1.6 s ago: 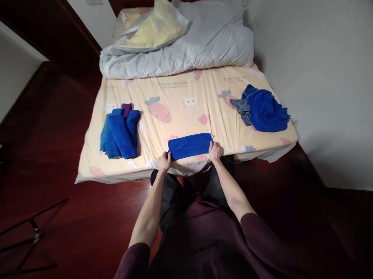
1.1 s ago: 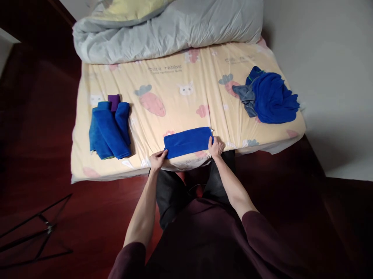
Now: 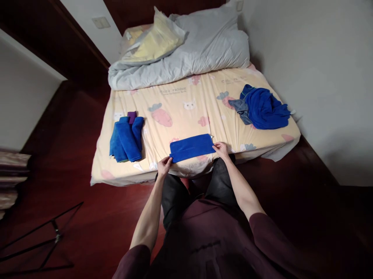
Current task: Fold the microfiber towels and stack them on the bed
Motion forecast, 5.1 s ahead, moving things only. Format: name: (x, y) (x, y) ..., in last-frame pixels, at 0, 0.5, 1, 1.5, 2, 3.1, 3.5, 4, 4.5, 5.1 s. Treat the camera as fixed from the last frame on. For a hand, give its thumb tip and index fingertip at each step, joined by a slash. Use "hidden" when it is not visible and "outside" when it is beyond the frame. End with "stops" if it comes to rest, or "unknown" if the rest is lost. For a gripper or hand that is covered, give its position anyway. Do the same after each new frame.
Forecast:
left hand: (172, 158)/(171, 158) (174, 159)/(176, 153) (174, 162)/(174, 153) (172, 158)/(172, 153) (172, 157)/(171, 154) (169, 155)/(171, 160) (170, 155)/(170, 160) (171, 156)/(171, 161) (171, 156)/(171, 159) (171, 164)/(173, 165)

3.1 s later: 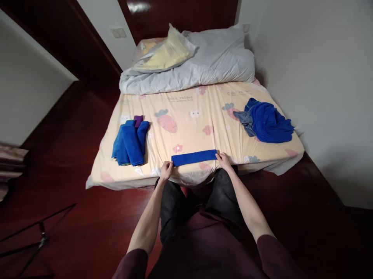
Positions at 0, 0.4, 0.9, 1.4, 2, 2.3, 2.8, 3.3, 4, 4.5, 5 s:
blue microfiber towel: (194, 157) (194, 158) (195, 159) (195, 158) (194, 159) (194, 159) (194, 157) (189, 154) (133, 138) (136, 143) (136, 142)
left hand: (172, 161)/(173, 166) (173, 162)/(172, 167) (173, 163)/(173, 167) (174, 162)/(173, 166) (173, 171)/(175, 172) (185, 168)/(186, 170) (178, 156)/(178, 158) (171, 149)/(174, 146) (125, 131)/(127, 124) (132, 141)/(132, 133) (138, 146)/(133, 135)
right hand: (216, 153)/(219, 160) (216, 153)/(220, 160) (215, 153)/(220, 160) (215, 154)/(219, 158) (220, 152)/(218, 154) (213, 150)/(210, 148) (208, 157)/(205, 153) (206, 156)/(203, 153) (141, 153)/(148, 146) (140, 157)/(146, 151) (140, 156)/(143, 149)

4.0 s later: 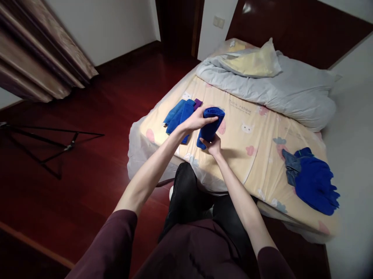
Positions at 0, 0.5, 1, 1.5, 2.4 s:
blue microfiber towel: (210, 126) (202, 129) (202, 126) (202, 125) (206, 119)
left hand: (220, 120)/(219, 114) (210, 129)/(209, 121) (205, 133)/(203, 121) (204, 131)/(202, 123) (207, 132)/(206, 120)
right hand: (200, 139)/(206, 137) (192, 140)/(197, 138) (192, 140)/(196, 135) (193, 140)/(197, 136) (194, 154)/(203, 140)

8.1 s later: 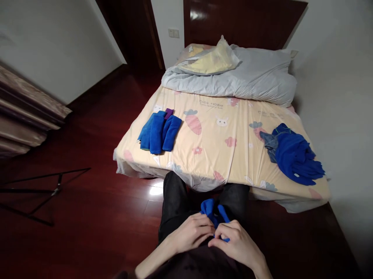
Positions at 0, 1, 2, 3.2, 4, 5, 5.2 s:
blue microfiber towel: (213, 212) (210, 206) (203, 214) (211, 191) (231, 173) (221, 151) (221, 152)
left hand: (214, 237)/(215, 239) (226, 235)/(228, 238) (140, 207)/(139, 210) (113, 187)/(114, 185) (158, 124)/(164, 124) (171, 158)/(174, 156) (170, 160)/(174, 159)
right hand: (209, 243)/(216, 245) (218, 230)/(237, 244) (265, 255)/(270, 253) (307, 210)/(302, 208) (312, 160)/(313, 160) unknown

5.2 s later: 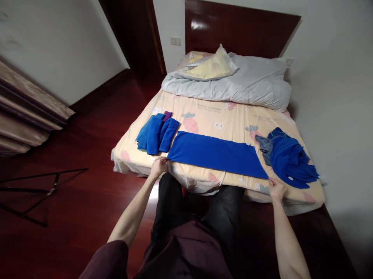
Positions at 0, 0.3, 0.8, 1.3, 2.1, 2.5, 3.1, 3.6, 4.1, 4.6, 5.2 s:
left hand: (166, 161)/(169, 159) (166, 167)/(170, 166) (170, 165)/(171, 165) (191, 158)/(191, 149) (191, 159)/(191, 150) (190, 158)/(190, 150) (179, 156)/(178, 148) (179, 156)/(178, 149) (193, 158)/(193, 158) stops
right hand: (270, 181)/(267, 179) (268, 189)/(266, 187) (265, 187)/(260, 183) (199, 160)/(200, 152) (249, 170)/(253, 164) unknown

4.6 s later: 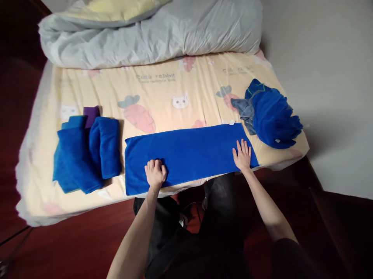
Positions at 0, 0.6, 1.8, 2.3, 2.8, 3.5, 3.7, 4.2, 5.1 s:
left hand: (162, 165)/(162, 165) (161, 165)/(162, 165) (161, 166)/(161, 165) (162, 166)/(161, 166) (162, 166)/(162, 165) (161, 165)/(162, 165) (161, 165)/(162, 165) (189, 157)/(191, 150) (172, 141)/(170, 131)
right hand: (234, 149)/(237, 141) (183, 149)/(183, 137) (225, 131)/(223, 123) (236, 126)/(235, 119) (253, 116)/(253, 120) (193, 161)/(197, 149) stops

